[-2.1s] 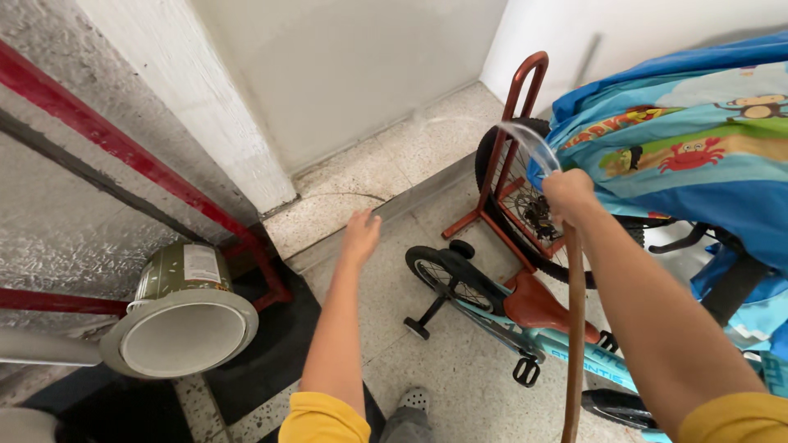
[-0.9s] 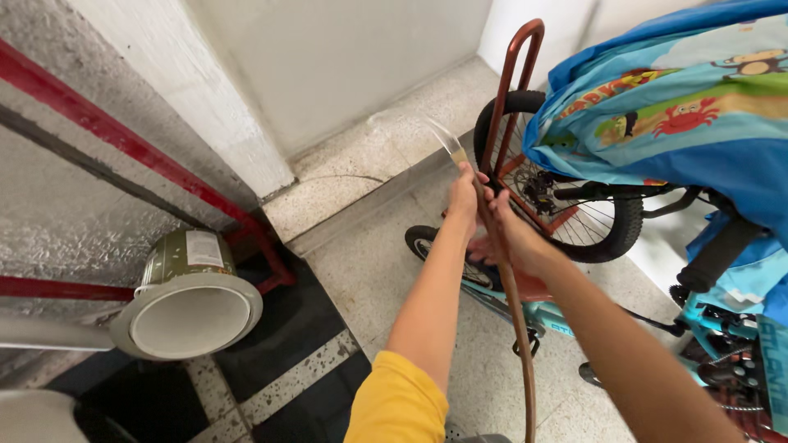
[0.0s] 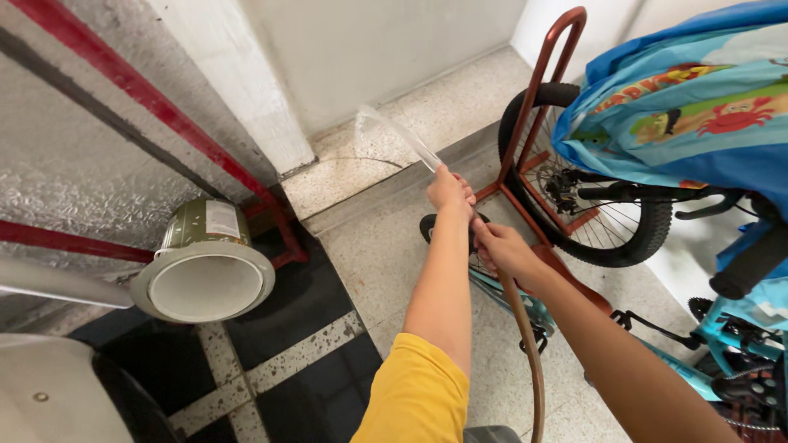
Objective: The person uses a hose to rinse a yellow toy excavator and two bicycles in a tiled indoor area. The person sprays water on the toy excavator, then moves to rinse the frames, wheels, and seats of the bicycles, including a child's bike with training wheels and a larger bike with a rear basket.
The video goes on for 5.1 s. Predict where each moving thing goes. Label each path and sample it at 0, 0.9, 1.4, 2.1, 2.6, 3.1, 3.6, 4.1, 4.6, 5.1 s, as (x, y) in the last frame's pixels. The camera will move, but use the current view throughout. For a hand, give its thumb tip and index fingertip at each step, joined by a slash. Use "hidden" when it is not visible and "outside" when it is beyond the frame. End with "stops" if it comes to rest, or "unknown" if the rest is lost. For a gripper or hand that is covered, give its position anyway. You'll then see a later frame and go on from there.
brown water hose: (517, 305) (502, 310) (499, 316) (537, 324) (560, 328) (542, 339) (574, 357) (565, 354) (525, 348) (516, 354)
left hand: (440, 166)/(453, 177) (415, 182)/(424, 189) (403, 209)/(407, 212) (476, 182)/(485, 193) (545, 168)/(550, 187) (527, 201)/(535, 213) (578, 226)/(581, 237) (539, 221)/(547, 235) (464, 236)/(469, 242) (446, 249)/(449, 253)
right hand: (476, 221)/(477, 246) (452, 229)/(456, 254) (435, 244)/(442, 268) (501, 232)/(498, 257) (550, 228)/(541, 255) (532, 246)/(527, 273) (576, 266)/(563, 286) (550, 262)/(542, 288) (481, 266)/(484, 293) (465, 276)/(471, 304)

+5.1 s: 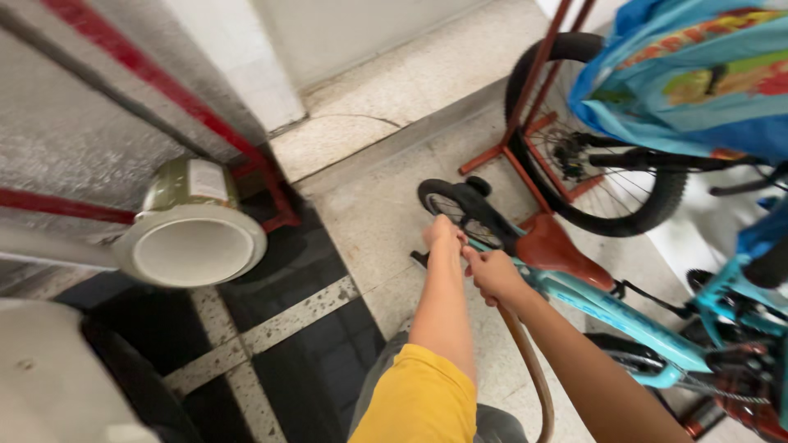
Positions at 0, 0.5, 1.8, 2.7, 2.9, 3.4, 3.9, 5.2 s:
brown water hose: (513, 327) (614, 373) (622, 420) outside outside outside outside outside
left hand: (445, 219)/(449, 223) (594, 235)/(599, 240) (643, 278)/(640, 295) (651, 315)/(655, 332) (670, 360)/(663, 375) (717, 396)/(712, 410) (713, 398)/(714, 413) outside
right hand: (465, 248)/(470, 276) (615, 275)/(601, 301) (654, 322)/(635, 350) (703, 406)/(685, 436) (704, 427)/outside outside outside outside

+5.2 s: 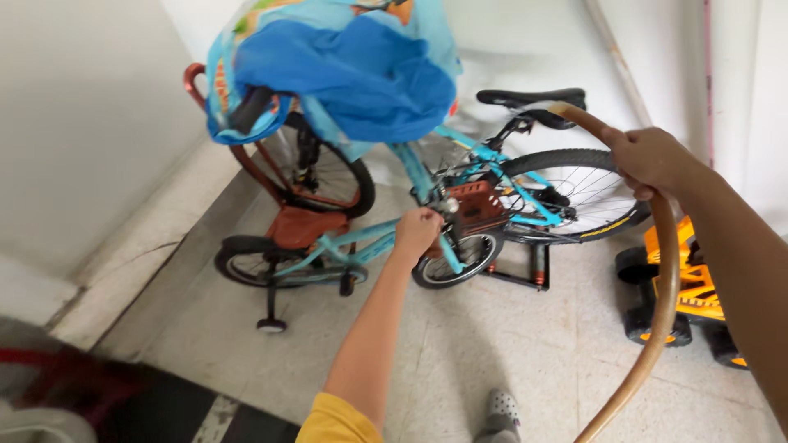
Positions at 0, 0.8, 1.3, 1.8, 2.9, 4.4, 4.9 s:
brown water hose: (669, 265) (716, 83) (588, 74) (556, 114) (533, 127) (613, 111) (606, 123)
left hand: (437, 217)/(438, 222) (528, 105)/(518, 100) (477, 90)/(472, 77) (448, 125)/(435, 118) (443, 119)/(432, 117) (492, 162)/(485, 150) (498, 167)/(487, 154)
right hand: (606, 132)/(614, 167) outside (531, 2)/(524, 13) (497, 71)/(501, 81) (477, 83)/(482, 87) (540, 81)/(547, 91) (548, 108)/(545, 111)

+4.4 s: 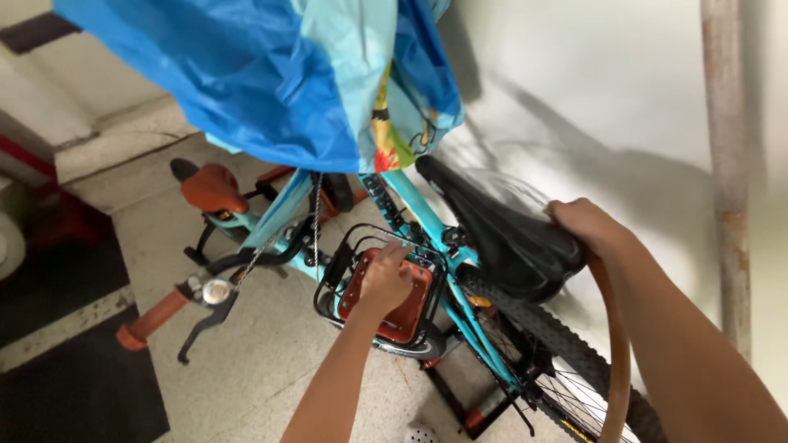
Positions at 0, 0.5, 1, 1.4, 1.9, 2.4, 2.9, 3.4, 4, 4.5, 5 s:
brown water hose: (618, 330) (617, 330) (611, 358) (607, 380) (590, 399) (586, 395) (579, 343) (569, 313) (566, 316) (570, 319) (571, 325)
left hand: (406, 269)/(409, 248) (416, 279)/(417, 254) (420, 273)/(417, 245) (415, 273)/(412, 244) (413, 281)/(412, 241) (417, 284)/(417, 240) (435, 289)/(424, 238) (435, 286)/(427, 235) (434, 289)/(427, 239) stops
right hand: (547, 209)/(547, 229) (556, 248)/(548, 249) (540, 244)/(532, 245) (539, 250)/(532, 251) (530, 253)/(523, 254) (521, 255)/(516, 257) (512, 246)/(506, 250) (508, 243)/(502, 248) (511, 237)/(504, 244) (515, 236)/(509, 244) (520, 235)/(514, 244)

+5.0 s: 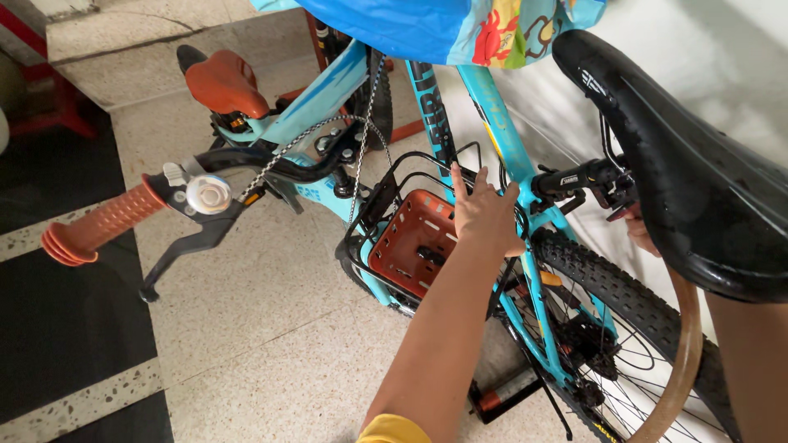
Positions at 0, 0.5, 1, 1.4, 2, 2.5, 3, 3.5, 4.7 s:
brown water hose: (689, 332) (690, 337) (703, 321) (712, 314) (717, 326) outside outside (536, 392) (481, 270)
left hand: (511, 250)/(511, 186) (486, 240)/(487, 173) (445, 249)/(450, 184) (441, 247)/(443, 185) (446, 255)/(441, 194) (430, 290)/(425, 226) (360, 340)/(351, 271) (252, 331)/(236, 269) (222, 133)/(226, 116)
right hand: (635, 202)/(621, 213) (651, 193)/(640, 207) (644, 191)/(635, 208) (652, 188)/(643, 206) (677, 198)/(670, 218) outside/(767, 285) (622, 356)/(605, 383) (478, 216)/(484, 248) (439, 148)/(442, 165)

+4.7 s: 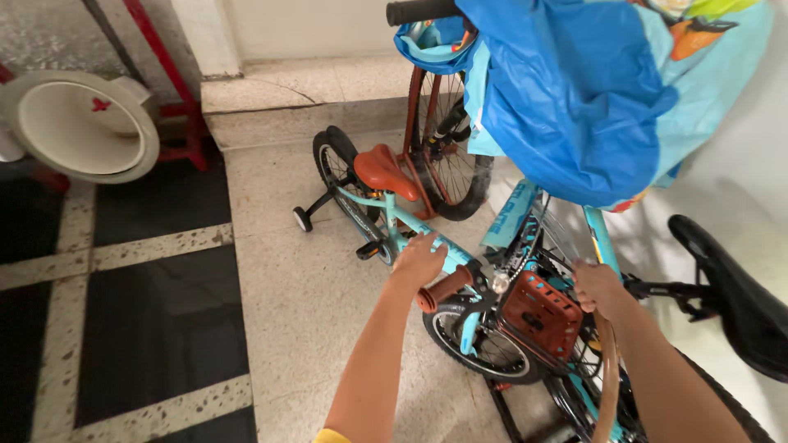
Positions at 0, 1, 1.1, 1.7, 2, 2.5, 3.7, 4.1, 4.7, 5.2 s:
brown water hose: (609, 363) (591, 341) (590, 340) (600, 341) (605, 342) (607, 350) (611, 353) (663, 410) outside outside
left hand: (447, 243)/(436, 227) (436, 261)/(433, 240) (436, 262)/(433, 240) (434, 273)/(431, 248) (434, 275)/(430, 251) (433, 277)/(429, 253) (423, 313)/(425, 264) (447, 356)/(445, 340) (592, 205)/(592, 172) (385, 90)/(392, 62)
right hand: (573, 268)/(579, 281) (564, 248)/(567, 260) (561, 247)/(565, 259) (560, 251)/(569, 267) (563, 252)/(570, 269) (563, 256)/(571, 274) (572, 257)/(582, 272) (633, 303)/(631, 329) outside outside

